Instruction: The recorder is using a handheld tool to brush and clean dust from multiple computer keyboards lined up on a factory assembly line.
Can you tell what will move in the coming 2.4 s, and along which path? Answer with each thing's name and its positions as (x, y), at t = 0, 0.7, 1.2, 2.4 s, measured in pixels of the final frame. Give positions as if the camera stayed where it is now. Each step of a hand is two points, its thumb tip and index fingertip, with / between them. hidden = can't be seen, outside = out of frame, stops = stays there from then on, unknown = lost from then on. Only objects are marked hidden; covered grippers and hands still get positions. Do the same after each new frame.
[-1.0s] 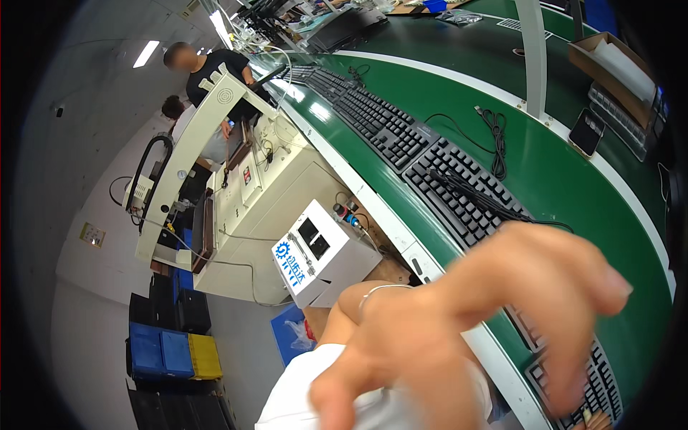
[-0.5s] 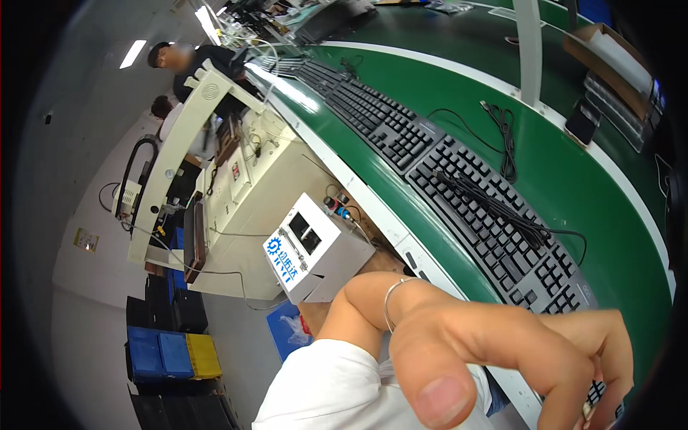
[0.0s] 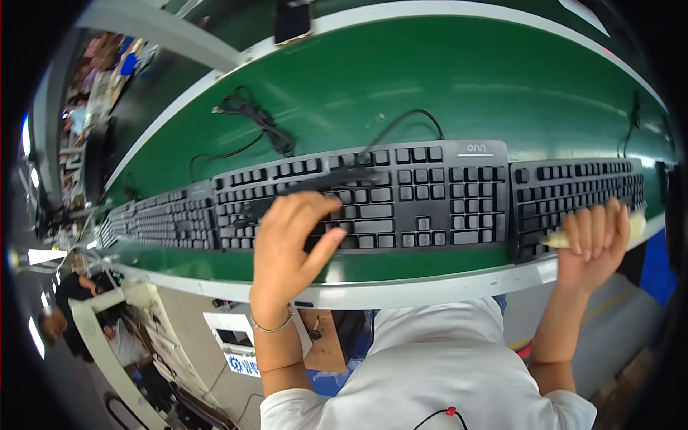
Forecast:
pale yellow cone-shaped tool: (597, 231) (404, 109) (397, 121) (469, 203)
long bundled black keyboard cable: (310, 190) (296, 125) stops
left hand: (342, 232)/(335, 206) (312, 217)/(291, 174) (310, 238)/(288, 183) (272, 276)/(231, 227)
right hand: (621, 205)/(612, 243) (359, 108)/(394, 162) (369, 113)/(404, 162) (493, 157)/(459, 209)

